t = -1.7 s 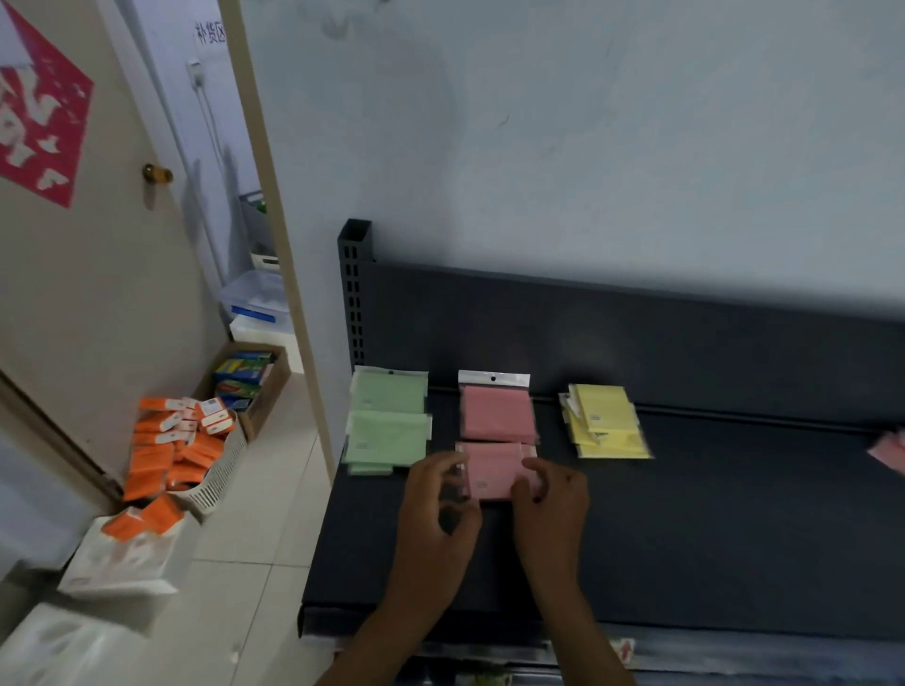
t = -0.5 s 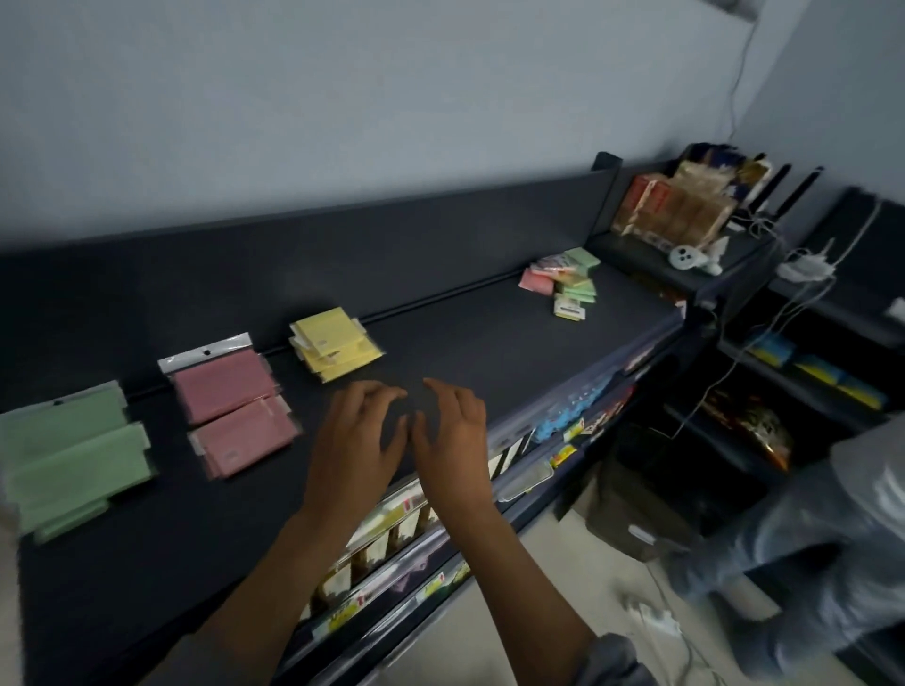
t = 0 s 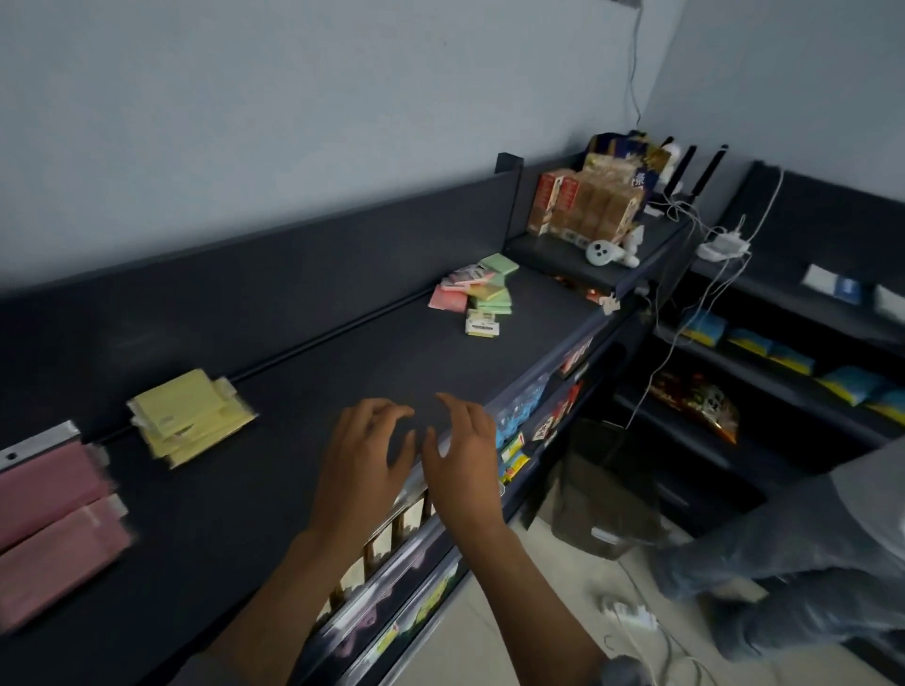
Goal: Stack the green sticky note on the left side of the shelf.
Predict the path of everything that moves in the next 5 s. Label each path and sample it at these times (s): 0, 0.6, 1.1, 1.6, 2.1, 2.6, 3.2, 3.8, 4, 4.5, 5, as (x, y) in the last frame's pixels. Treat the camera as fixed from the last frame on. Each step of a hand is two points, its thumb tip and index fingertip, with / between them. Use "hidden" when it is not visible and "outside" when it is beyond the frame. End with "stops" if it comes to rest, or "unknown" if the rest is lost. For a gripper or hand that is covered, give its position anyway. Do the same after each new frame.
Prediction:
green sticky note pack: (493, 300) (493, 300) (493, 300) (502, 297) (510, 293) (518, 290) (527, 247) (513, 278) (474, 277) (413, 344) (296, 500)
left hand: (410, 438)/(406, 417) (538, 377)/(538, 356) (548, 319)/(556, 298) (532, 285)/(535, 268) (493, 289)/(496, 276) (501, 277)/(499, 269) (516, 234)/(521, 233) (499, 259)/(494, 251) (474, 262)/(478, 273) (405, 335)/(399, 325) (290, 527)/(256, 510)
right hand: (429, 427)/(436, 392) (556, 377)/(556, 349) (566, 317)/(560, 300) (548, 276)/(540, 270) (500, 285)/(502, 291) (523, 272)/(520, 269) (529, 237)/(529, 226) (511, 234)/(505, 242) (479, 259)/(471, 253) (418, 310)/(411, 310) (308, 441)/(282, 440)

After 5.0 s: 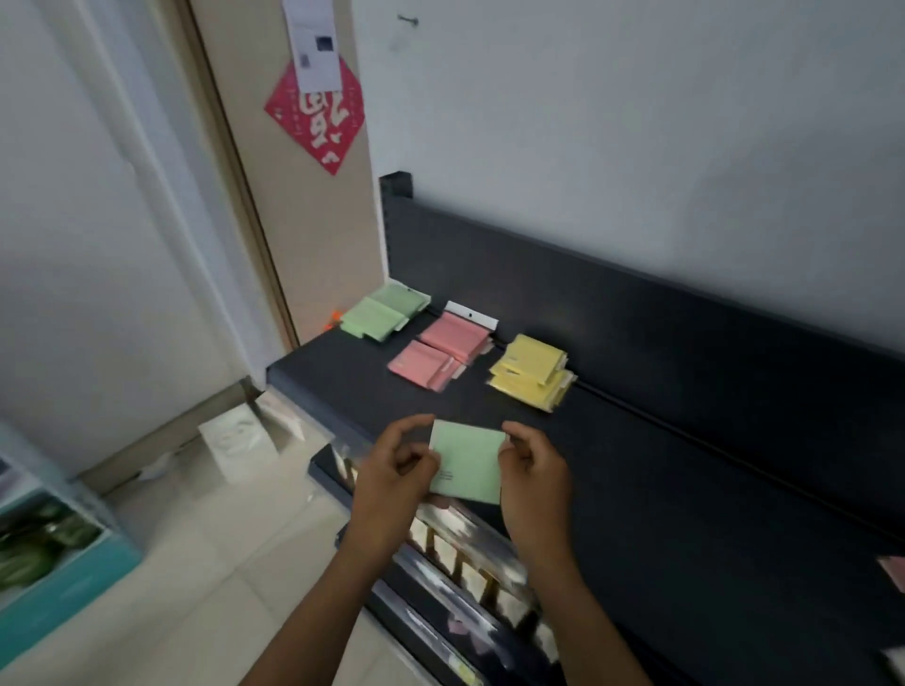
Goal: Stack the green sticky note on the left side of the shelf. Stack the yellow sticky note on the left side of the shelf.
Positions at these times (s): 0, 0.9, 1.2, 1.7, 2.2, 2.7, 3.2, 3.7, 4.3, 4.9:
green sticky note pack: (468, 461) (238, 402) (226, 358) (312, 320) (345, 338) stops
left hand: (432, 457)/(434, 424) (193, 416)/(189, 390) (178, 368)/(170, 334) (274, 325)/(273, 293) (311, 334)/(319, 316) (301, 339)/(310, 313) (318, 350)/(335, 337) (413, 451)/(435, 442) (558, 675)/(594, 664) outside
right hand: (512, 442)/(504, 422) (264, 404)/(272, 368) (250, 361)/(253, 330) (327, 328)/(339, 300) (342, 352)/(350, 337) (334, 344)/(342, 331) (359, 371)/(366, 360) (440, 522)/(461, 509) outside/(597, 682) outside

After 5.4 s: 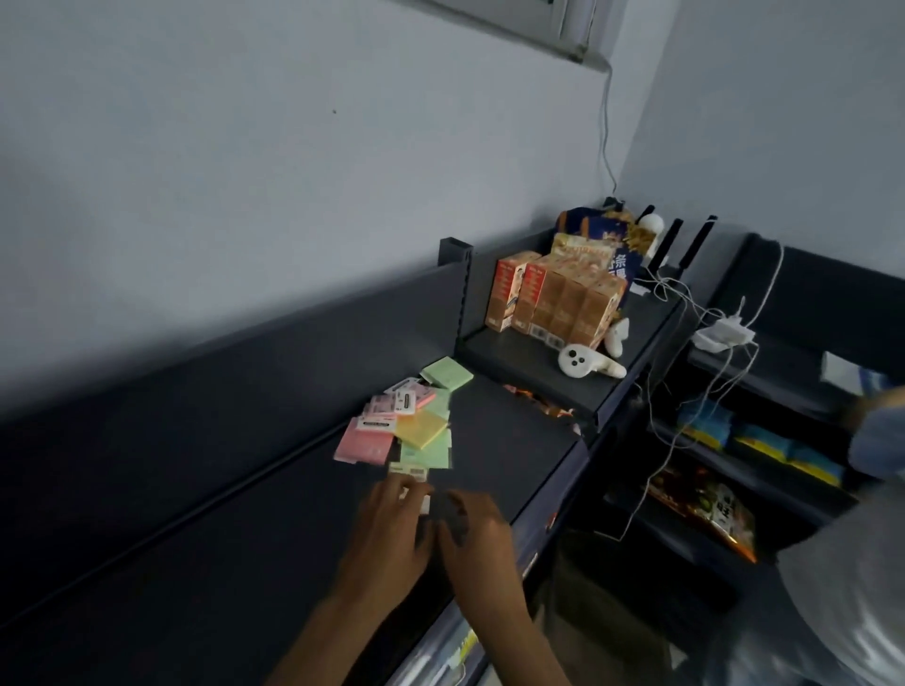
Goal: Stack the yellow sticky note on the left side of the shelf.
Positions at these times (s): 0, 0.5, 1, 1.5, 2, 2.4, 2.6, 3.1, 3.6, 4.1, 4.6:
large yellow sticky note pack: (420, 429) (420, 429) (420, 426) (464, 380) (447, 403) (351, 481) (306, 516) outside outside hidden outside
left hand: (433, 524)/(436, 491) (444, 450)/(436, 424) (439, 431)/(439, 427) (463, 367)/(475, 367) (456, 395)/(456, 390) (369, 472)/(371, 466) (321, 516)/(326, 507) outside unknown
right hand: (441, 523)/(439, 494) (451, 454)/(451, 428) (442, 424)/(446, 424) (499, 367)/(491, 357) (487, 391)/(488, 370) (398, 462)/(393, 441) (353, 491)/(347, 469) outside/(109, 670) outside unknown

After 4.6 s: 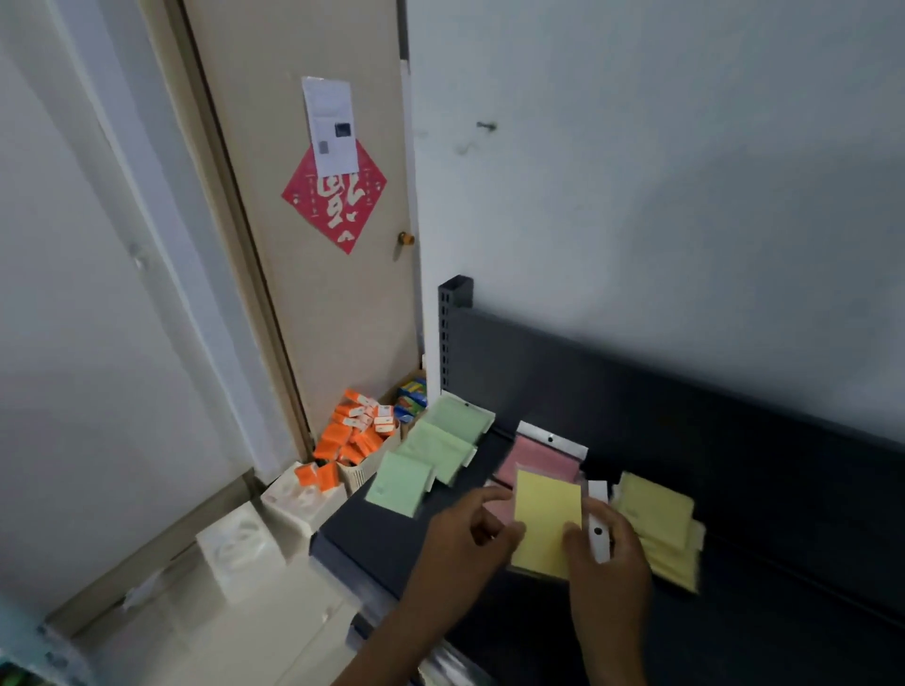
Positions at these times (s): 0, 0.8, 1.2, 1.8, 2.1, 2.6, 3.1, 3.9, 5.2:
large yellow sticky note pack: (549, 523) (657, 547) (653, 525) stops
left hand: (521, 524)/(516, 494) (615, 504)/(625, 482) (606, 541)/(618, 534) (668, 677)/(666, 680) outside outside outside outside outside
right hand: (570, 524)/(579, 501) (693, 560)/(706, 544) (715, 593)/(735, 587) outside outside outside outside outside outside

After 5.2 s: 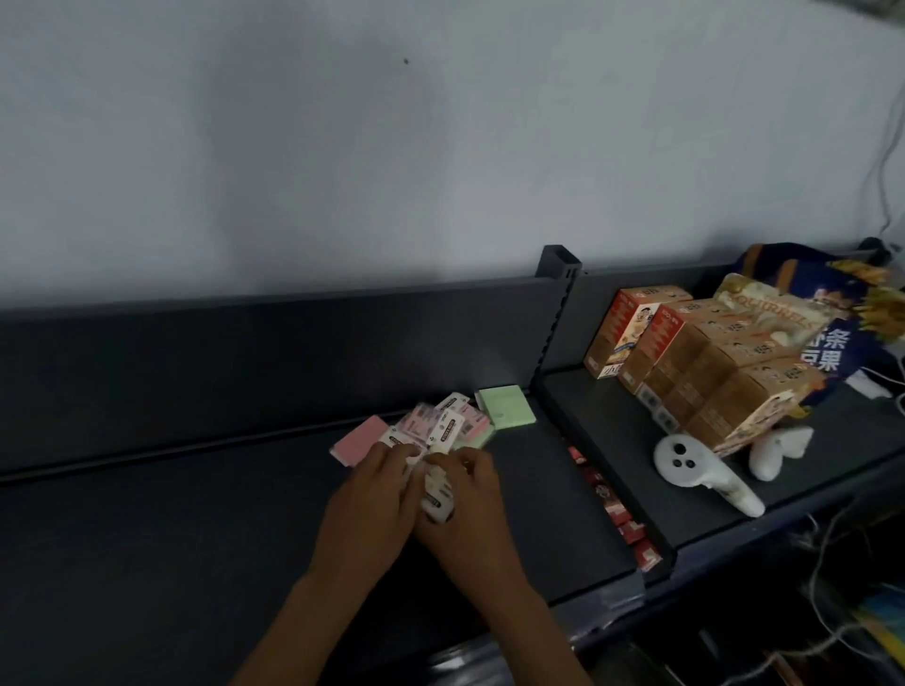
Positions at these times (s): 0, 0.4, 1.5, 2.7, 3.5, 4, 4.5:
small yellow sticky note pack: (436, 491) (490, 488) (187, 677) hidden hidden hidden outside
left hand: (420, 467)/(421, 456) (475, 485)/(469, 483) outside unknown
right hand: (410, 503)/(418, 465) (502, 475)/(493, 478) (215, 648)/(201, 646) unknown

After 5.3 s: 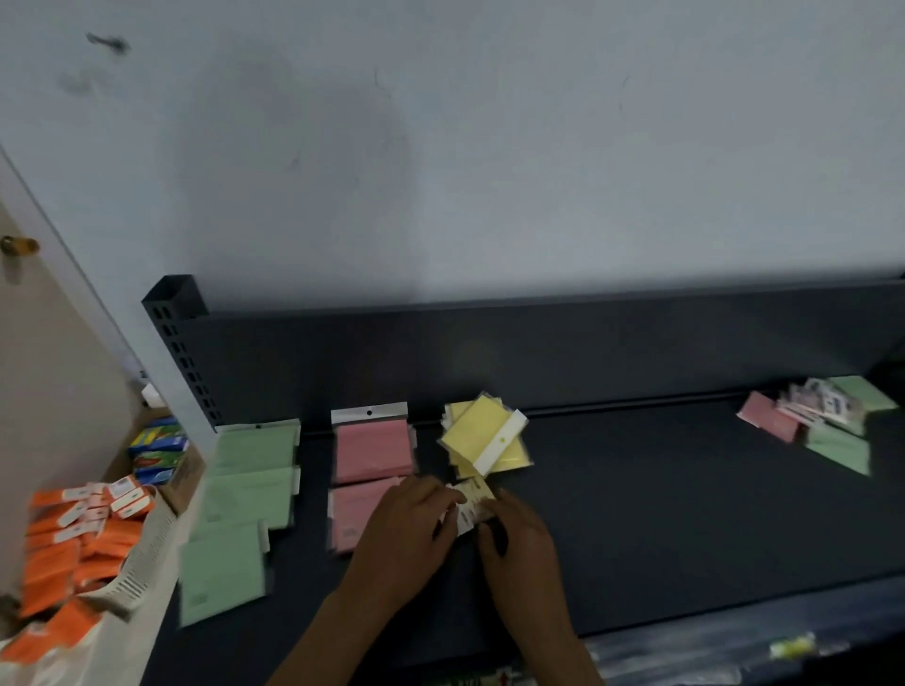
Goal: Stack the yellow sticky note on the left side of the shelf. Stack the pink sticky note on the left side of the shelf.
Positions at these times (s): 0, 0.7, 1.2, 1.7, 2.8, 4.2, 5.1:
pink sticky note pack: (834, 399) (834, 399) (834, 399) (834, 399) (834, 399) (867, 403) (813, 431)
left hand: (455, 511)/(466, 500) (644, 558)/(670, 518) outside/(864, 552) outside (903, 430)/(878, 416) (880, 386)/(878, 376) (827, 434)/(834, 403)
right hand: (483, 527)/(478, 499) (713, 578)/(697, 560) outside outside outside/(902, 415) outside/(892, 405) (829, 429)/(836, 424)

